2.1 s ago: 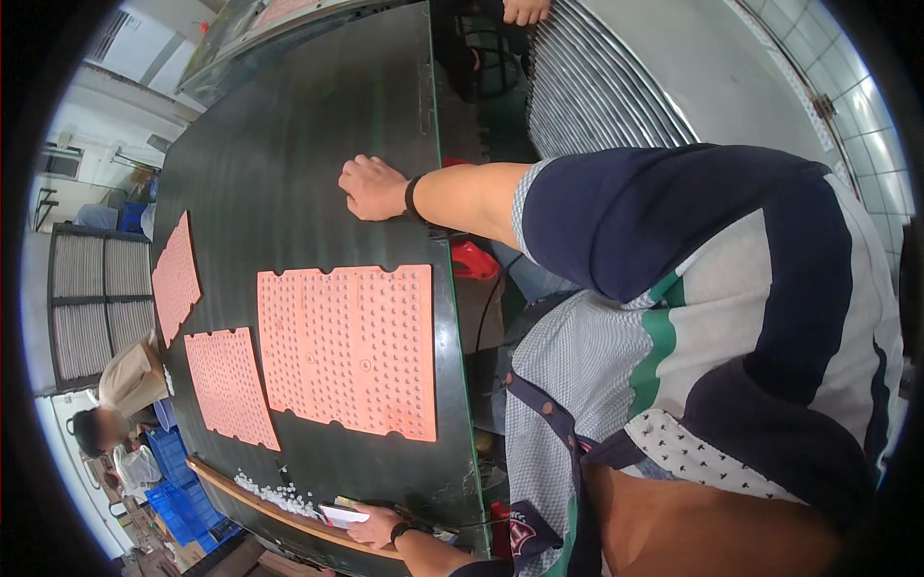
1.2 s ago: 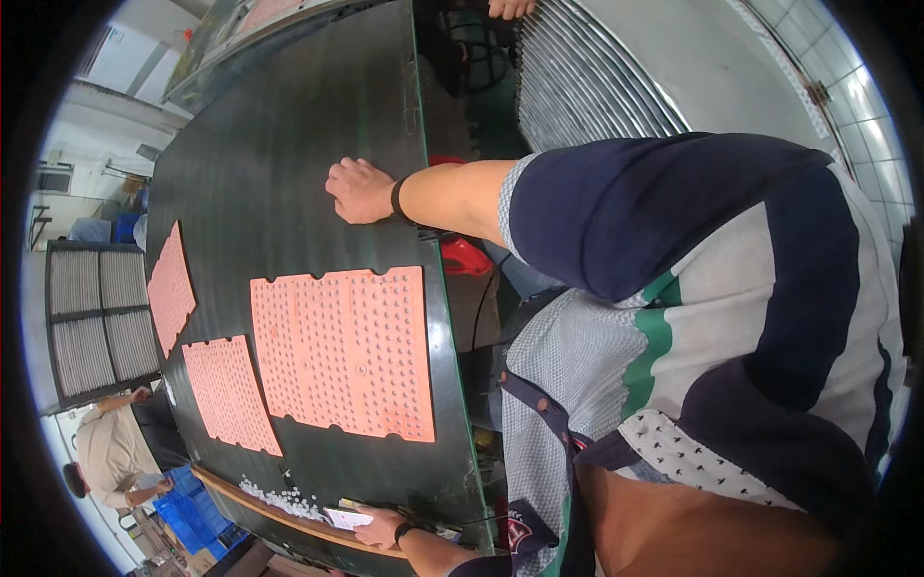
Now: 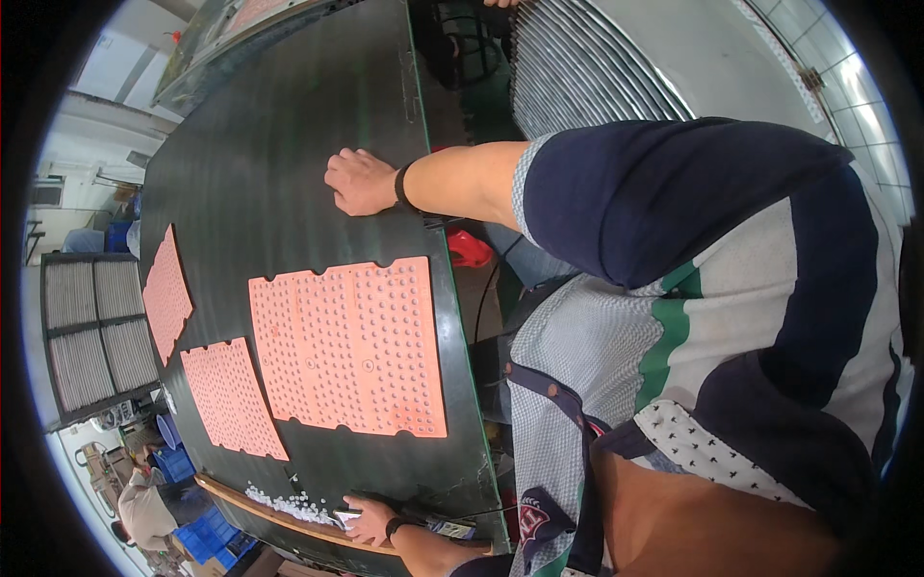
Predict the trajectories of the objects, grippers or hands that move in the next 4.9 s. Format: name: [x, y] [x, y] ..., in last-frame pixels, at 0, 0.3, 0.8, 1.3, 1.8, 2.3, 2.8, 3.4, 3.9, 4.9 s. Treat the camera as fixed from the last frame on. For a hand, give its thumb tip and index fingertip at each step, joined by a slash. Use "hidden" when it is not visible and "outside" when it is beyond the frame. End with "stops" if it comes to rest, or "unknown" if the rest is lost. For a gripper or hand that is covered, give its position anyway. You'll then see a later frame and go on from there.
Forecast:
left hand: [345, 498]/[347, 524] [355, 505]/[360, 531] [349, 497]/[349, 523] [346, 497]/[348, 524] [345, 504]/[348, 528] [397, 483]/[380, 500] unknown

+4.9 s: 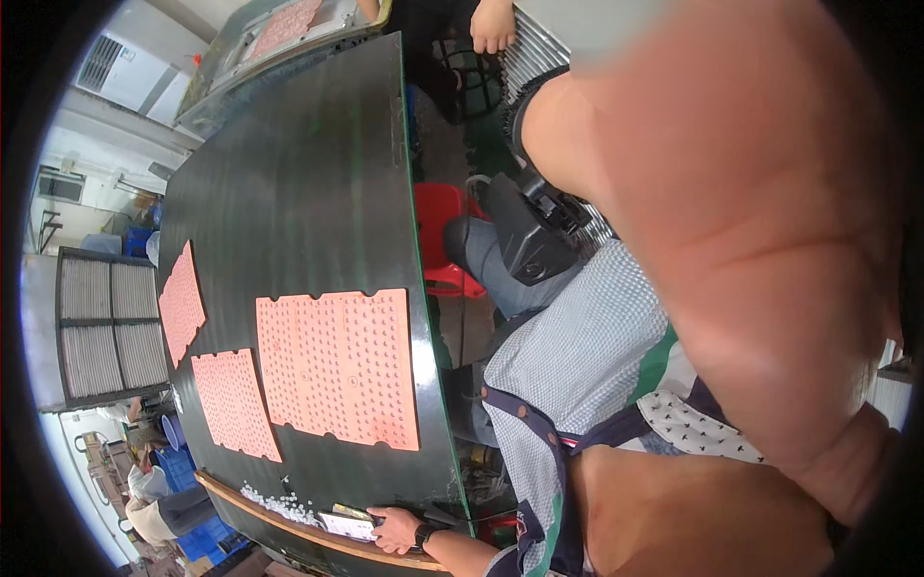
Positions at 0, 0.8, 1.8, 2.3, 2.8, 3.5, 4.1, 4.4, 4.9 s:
clear plastic circuit sheet with blue marks: hidden hidden outside outside outside outside [319, 533] [301, 531] [300, 482]
right hand: [411, 553]/[387, 533] [692, 219]/[682, 220] outside outside [185, 254]/[127, 279] [334, 297]/[318, 286] [290, 415]/[283, 410] [278, 478]/[278, 474] [278, 296]/[287, 300]

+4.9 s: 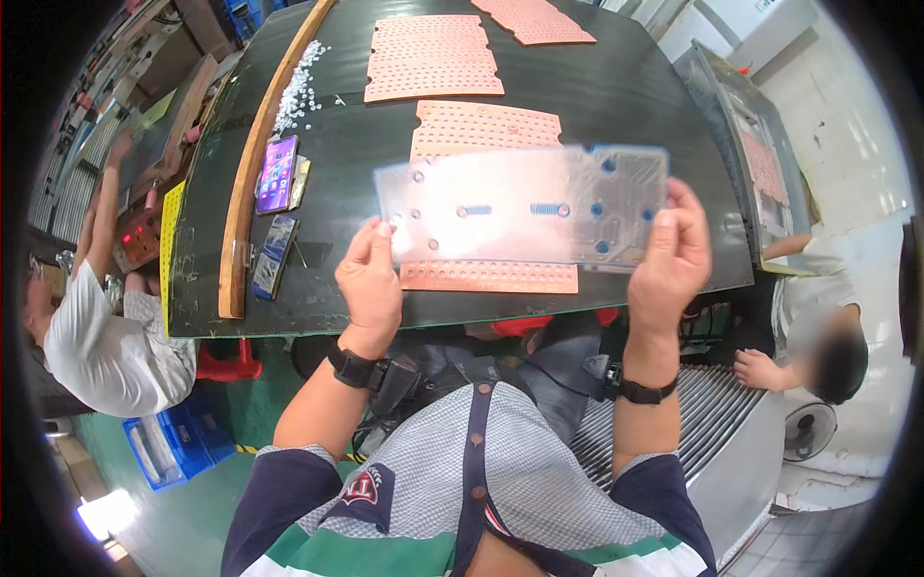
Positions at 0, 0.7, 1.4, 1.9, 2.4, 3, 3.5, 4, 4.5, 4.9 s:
clear plastic circuit sheet with blue marks: [520, 206] [498, 249] stops
clear plastic circuit sheet with blue marks: hidden [204, 273] [204, 273] [204, 273] [204, 273] [204, 273] [200, 278] [346, 129] [500, 184] [489, 188]
left hand: [377, 227]/[387, 221] [412, 257]/[399, 245] [432, 281]/[403, 244] [435, 286]/[401, 243] [494, 318]/[470, 259] [368, 301]/[345, 273] [354, 297]/[334, 284] [289, 208]/[294, 196] [418, 203]/[417, 198] [422, 207]/[396, 188]
right hand: [661, 212]/[651, 217] [572, 255]/[572, 259] [565, 254]/[568, 259] [573, 257]/[581, 249] [520, 265]/[558, 229] [410, 243]/[410, 209] [260, 241]/[253, 239] [484, 71]/[474, 80] [580, 192]/[577, 194] [564, 193]/[565, 195]

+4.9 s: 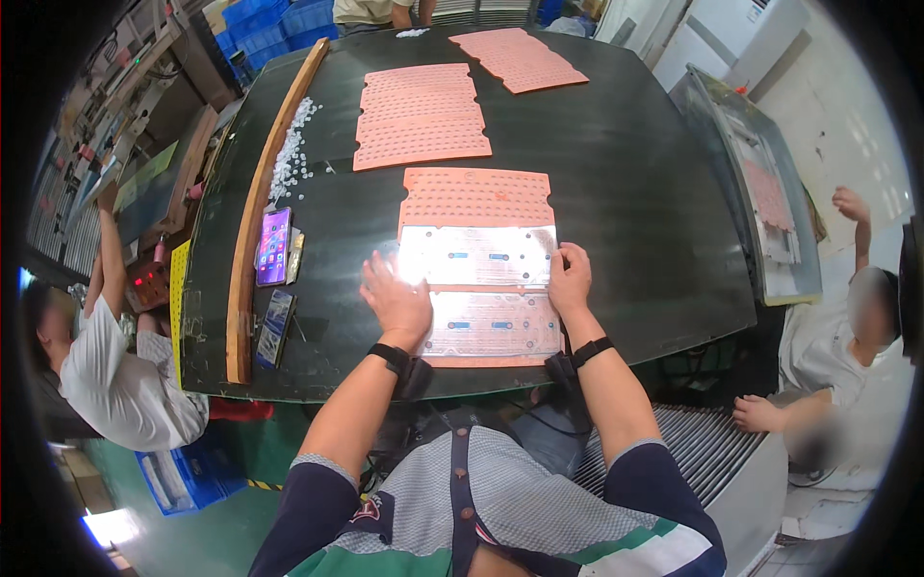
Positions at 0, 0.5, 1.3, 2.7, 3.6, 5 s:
clear plastic circuit sheet with blue marks: [478, 255] [475, 255] [491, 274] stops
clear plastic circuit sheet with blue marks: hidden hidden [211, 297] [417, 227] [476, 198] [477, 196]
right hand: [555, 253]/[556, 254] [549, 255]/[554, 255] [408, 270]/[413, 253] [553, 208]/[546, 210] [548, 202]/[548, 205] [533, 221]/[542, 204]

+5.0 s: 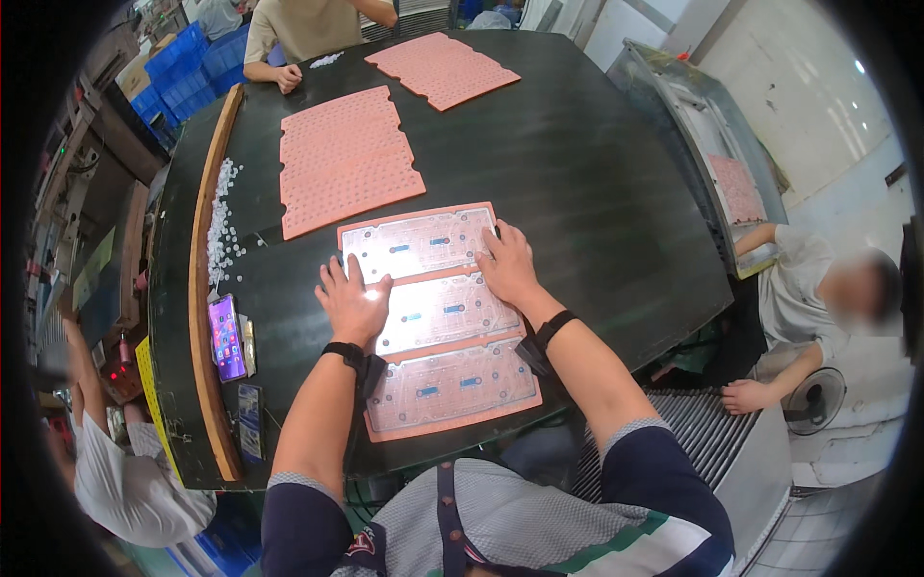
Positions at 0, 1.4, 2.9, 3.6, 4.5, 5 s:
clear plastic circuit sheet with blue marks: [450, 387] [450, 387] [450, 387] [497, 393] stops
clear plastic circuit sheet with blue marks: [437, 313] [437, 313] [437, 313] [486, 316] stops
clear plastic circuit sheet with blue marks: [419, 244] [472, 266] [472, 266] [466, 267] [475, 252] [522, 208]
pink perforated tray: [437, 316] [437, 316] [437, 316] [487, 319] stops
left hand: [386, 281]/[348, 257] [415, 271]/[382, 241] [539, 401]/[510, 350] [454, 416]/[415, 366] [401, 404]/[368, 364] [390, 408]/[360, 369]
right hand: [485, 249]/[491, 228] [418, 289]/[428, 246] [531, 366]/[545, 329] [550, 361]/[574, 320] [392, 253]/[407, 240] [549, 165]/[545, 169]

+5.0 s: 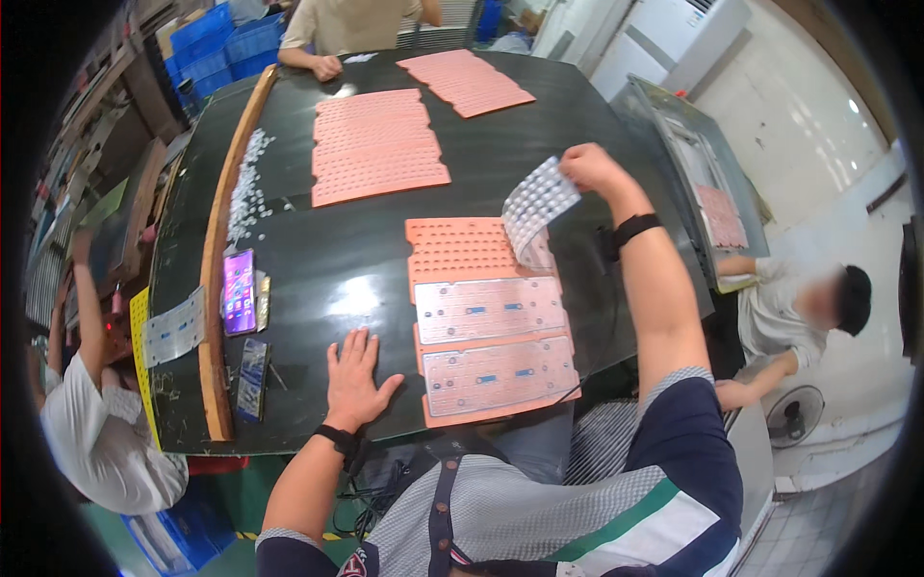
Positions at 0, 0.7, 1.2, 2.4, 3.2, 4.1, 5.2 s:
clear plastic circuit sheet with blue marks: [489, 309] [489, 309] [489, 309] [489, 309] [538, 270] [775, 484] [720, 562]
clear plastic circuit sheet with blue marks: [536, 206] [755, 354] [761, 491] hidden hidden hidden [759, 509]
left hand: [398, 379]/[371, 338] [472, 341]/[470, 311] [521, 367]/[531, 344] [373, 360]/[368, 348] [381, 373]/[365, 356] [550, 417]/[559, 405] [553, 434]/[554, 427]
right hand: [564, 170]/[559, 175] [788, 344]/[786, 341] [746, 522]/[744, 519] [520, 292]/[518, 287] [558, 237]/[559, 246] [779, 552]/[772, 551] outside

